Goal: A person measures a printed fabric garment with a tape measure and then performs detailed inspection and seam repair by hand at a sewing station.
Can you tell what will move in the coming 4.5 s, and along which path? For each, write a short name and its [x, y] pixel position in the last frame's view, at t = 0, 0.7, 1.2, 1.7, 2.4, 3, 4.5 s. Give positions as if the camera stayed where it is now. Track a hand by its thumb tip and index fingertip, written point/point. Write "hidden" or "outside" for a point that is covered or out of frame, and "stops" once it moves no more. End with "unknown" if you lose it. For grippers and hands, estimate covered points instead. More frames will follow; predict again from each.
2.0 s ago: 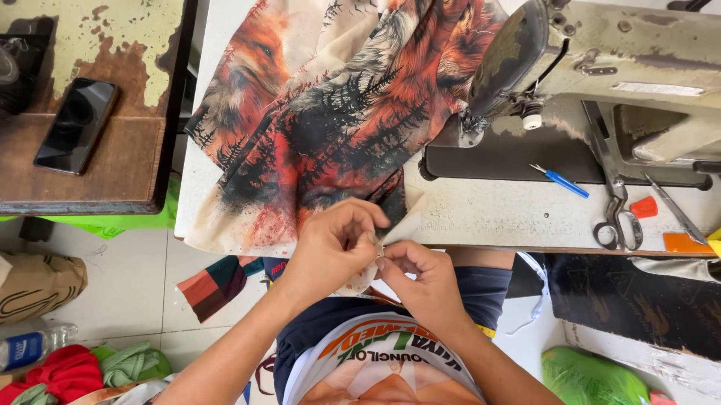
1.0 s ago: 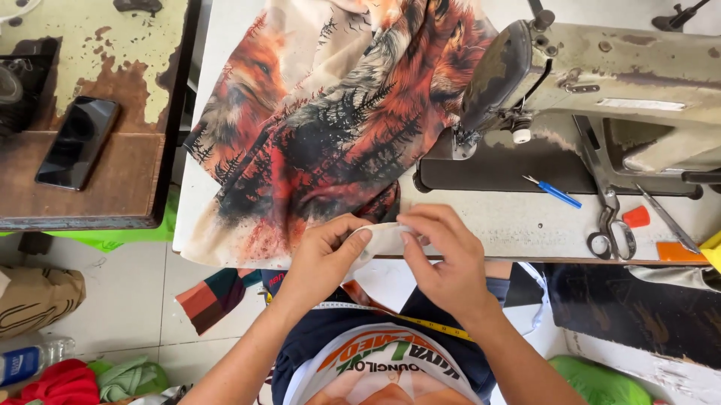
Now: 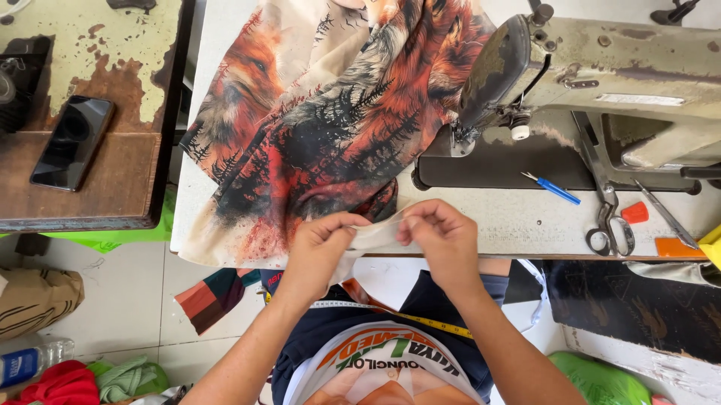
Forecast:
fox print garment: [332, 133] [318, 125] [328, 128] [319, 108] [352, 115] [387, 111] [368, 121]
left hand: [351, 236]/[369, 227] [354, 275]/[382, 276] [224, 213]/[220, 215] [181, 216]/[182, 211] [341, 182]/[330, 153] [358, 194]/[361, 197] [343, 188]/[349, 189]
right hand: [408, 223]/[403, 222] [437, 215]/[430, 198] [382, 230]/[382, 195] [238, 219]/[232, 192] [444, 176]/[434, 172] [531, 185]/[539, 171] [362, 209]/[350, 202]

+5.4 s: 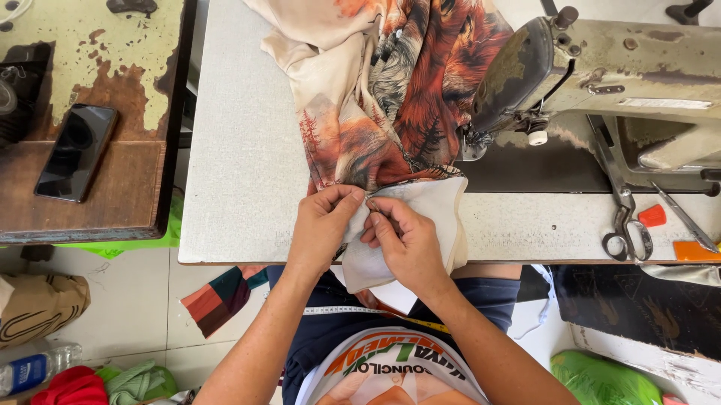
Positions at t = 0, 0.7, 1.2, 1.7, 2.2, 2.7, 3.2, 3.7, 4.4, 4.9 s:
left hand: [358, 192]/[364, 193] [358, 194]/[365, 197] [360, 197]/[366, 198] [358, 195]/[364, 199] [358, 196]/[365, 200] [361, 200]/[366, 202] [356, 206]/[364, 208] [362, 210]/[365, 203] [360, 217]/[354, 220] [368, 211]/[371, 208]
right hand: [376, 214]/[365, 207] [373, 216]/[365, 208] [375, 213]/[368, 210] [376, 213]/[369, 212] [375, 214]/[367, 212] [379, 208]/[373, 210] [387, 217]/[383, 219] [373, 219]/[371, 209] [370, 224]/[365, 222] [374, 214]/[371, 216]

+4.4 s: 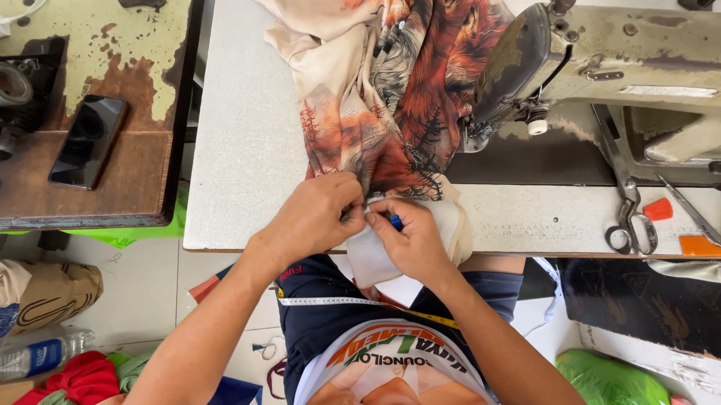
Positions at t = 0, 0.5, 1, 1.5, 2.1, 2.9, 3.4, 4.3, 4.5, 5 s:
left hand: [360, 204]/[354, 207] [367, 198]/[369, 194] [361, 200]/[353, 204] [359, 201]/[365, 195] [345, 198]/[355, 197] [343, 196]/[356, 198] [346, 196]/[357, 199] [334, 178]/[344, 186] [341, 187]/[349, 192] [346, 188]/[352, 197]
right hand: [369, 212]/[364, 210] [374, 203]/[370, 205] [371, 205]/[365, 207] [376, 200]/[373, 203] [363, 212]/[356, 215] [361, 211]/[352, 211] [363, 208]/[353, 208] [370, 204]/[362, 206] [367, 197]/[358, 196] [359, 201]/[351, 183]

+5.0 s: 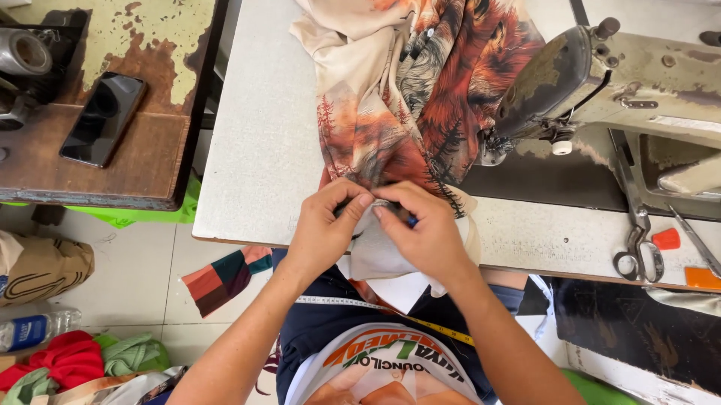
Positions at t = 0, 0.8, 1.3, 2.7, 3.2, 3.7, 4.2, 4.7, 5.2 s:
fox print garment: [406, 124] [405, 125] [400, 128] [414, 60] [422, 60] [416, 89] [407, 109] [400, 104] [397, 106]
blue seam ripper: [410, 220] [421, 221] [427, 221] [381, 151] [439, 164] [496, 177] [552, 190] stops
left hand: [367, 192]/[372, 202] [386, 209]/[376, 211] [318, 138]/[316, 147] [351, 151]/[354, 152] [343, 145]/[343, 140] [366, 178]/[370, 195] [355, 189]/[369, 204] [340, 202]/[344, 241] [343, 206]/[356, 238]
right hand: [380, 207]/[374, 188] [393, 216]/[379, 221] [399, 203]/[388, 206] [360, 146]/[358, 143] [366, 145]/[362, 141] [440, 203]/[434, 185] [423, 211]/[415, 199] [351, 214]/[359, 206] [366, 206]/[368, 213]

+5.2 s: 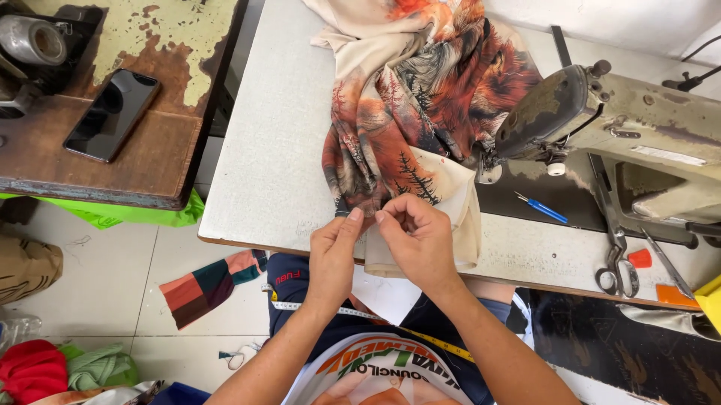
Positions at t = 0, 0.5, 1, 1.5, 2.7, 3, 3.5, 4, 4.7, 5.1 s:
fox print garment: [415, 121] [408, 106] [419, 118] [420, 121] [422, 122] [424, 133] [422, 130] [421, 144] stops
left hand: [356, 213]/[366, 244] [346, 203]/[348, 234] [372, 211]/[365, 192] [381, 197]/[389, 200] [397, 193]/[406, 201] [364, 187]/[373, 186] [361, 238]/[378, 241] [368, 252]/[375, 247] [374, 248]/[381, 254] [373, 238]/[378, 244]
right hand: [380, 213]/[382, 220] [415, 188]/[416, 198] [391, 200]/[381, 201] [406, 193]/[397, 197] [410, 203]/[405, 213] [457, 198]/[454, 205] [388, 225]/[381, 233] [377, 253]/[372, 257] [375, 264]/[372, 265] [371, 269]/[374, 275]

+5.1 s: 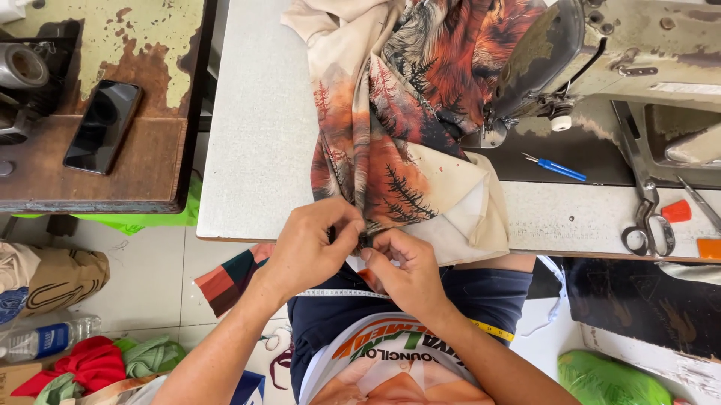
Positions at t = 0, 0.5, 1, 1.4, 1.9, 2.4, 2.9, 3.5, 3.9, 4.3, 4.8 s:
fox print garment: [406, 113] [406, 117] [403, 113] [401, 115] [401, 100] [401, 106] [398, 103] [399, 101] [393, 111] [397, 123] [398, 130]
left hand: [359, 222]/[365, 228] [324, 168]/[324, 162] [353, 204]/[360, 206] [375, 262]/[371, 236] [372, 189]/[385, 192] [379, 194]/[393, 197] [376, 186]/[390, 197] [376, 187]/[387, 198] [341, 186]/[353, 189] [341, 254]/[348, 256] [353, 259]/[351, 258]
right hand: [363, 253]/[367, 259] [372, 255]/[374, 262] [396, 220]/[392, 202] [380, 247]/[378, 234] [413, 189]/[403, 184] [392, 198]/[390, 200] [383, 206]/[387, 184] [392, 213]/[397, 224] [405, 218]/[408, 240] [372, 244]/[370, 257] [365, 257]/[360, 266]

